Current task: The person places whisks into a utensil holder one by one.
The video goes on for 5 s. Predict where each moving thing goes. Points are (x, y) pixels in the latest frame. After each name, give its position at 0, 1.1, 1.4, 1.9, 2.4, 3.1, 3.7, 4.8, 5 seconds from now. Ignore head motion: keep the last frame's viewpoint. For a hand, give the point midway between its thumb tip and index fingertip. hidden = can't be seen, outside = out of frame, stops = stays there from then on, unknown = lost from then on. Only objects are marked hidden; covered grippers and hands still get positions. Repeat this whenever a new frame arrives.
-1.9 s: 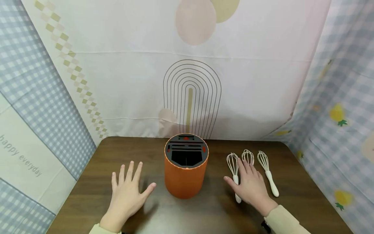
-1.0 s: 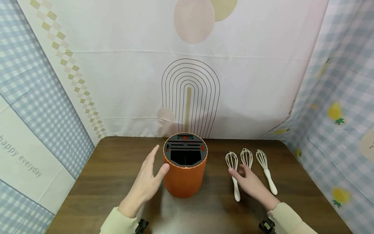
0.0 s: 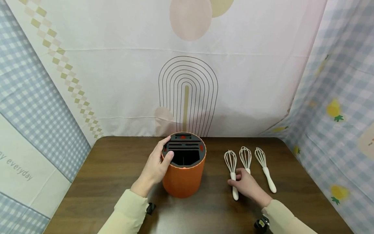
white whisk: (233, 174) (228, 172) (227, 172) (227, 172) (232, 161) (227, 132) (220, 131) (195, 141) (188, 150)
right hand: (234, 175) (228, 178) (229, 178) (228, 177) (231, 165) (226, 137) (219, 133) (196, 137) (195, 139)

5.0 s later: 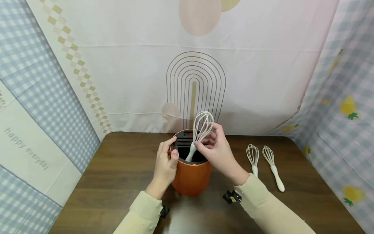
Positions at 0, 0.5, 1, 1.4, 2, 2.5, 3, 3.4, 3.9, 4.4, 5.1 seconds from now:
white whisk: (195, 143) (192, 147) (186, 151) (190, 154) stops
white whisk: (255, 168) (255, 168) (255, 168) (255, 168) (255, 168) (255, 168) (255, 168) (252, 167) (251, 167) (251, 167) (246, 153)
right hand: (202, 134) (199, 137) (192, 141) (208, 143) (244, 150) (256, 159) (257, 164) (256, 167) (256, 169) (256, 171) (251, 155)

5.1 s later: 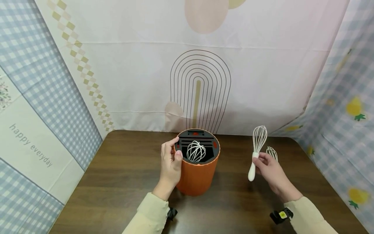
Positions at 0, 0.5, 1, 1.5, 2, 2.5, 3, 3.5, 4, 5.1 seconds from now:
white whisk: (256, 153) (250, 145) (248, 141) (247, 139) (244, 136) (226, 141) (213, 148) (212, 151) (205, 148) (203, 151)
right hand: (255, 156) (248, 147) (247, 143) (247, 140) (244, 134) (230, 136) (219, 140) (217, 142) (204, 146) (206, 146)

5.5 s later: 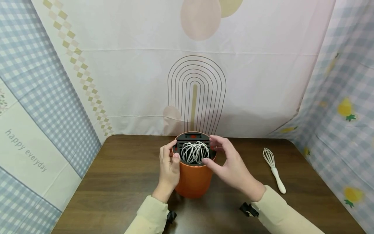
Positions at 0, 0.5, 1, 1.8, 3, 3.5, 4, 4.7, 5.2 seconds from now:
white whisk: (274, 169) (274, 169) (274, 169) (274, 169) (274, 162) (273, 147) (262, 141) (247, 134) (244, 133)
right hand: (208, 149) (234, 152) (259, 157) (276, 166) (278, 167) (273, 151) (261, 146) (245, 138) (240, 136)

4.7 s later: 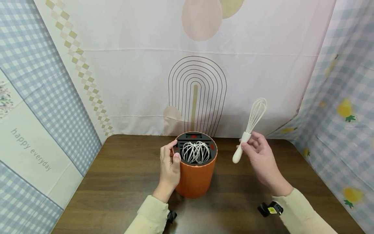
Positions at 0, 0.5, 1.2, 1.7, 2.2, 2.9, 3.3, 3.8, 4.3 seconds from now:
white whisk: (247, 134) (243, 133) (241, 130) (236, 131) (226, 136) (219, 135) (218, 135) (216, 139) (209, 147)
right hand: (245, 138) (240, 137) (239, 133) (235, 133) (227, 134) (219, 133) (217, 132) (213, 133) (210, 136)

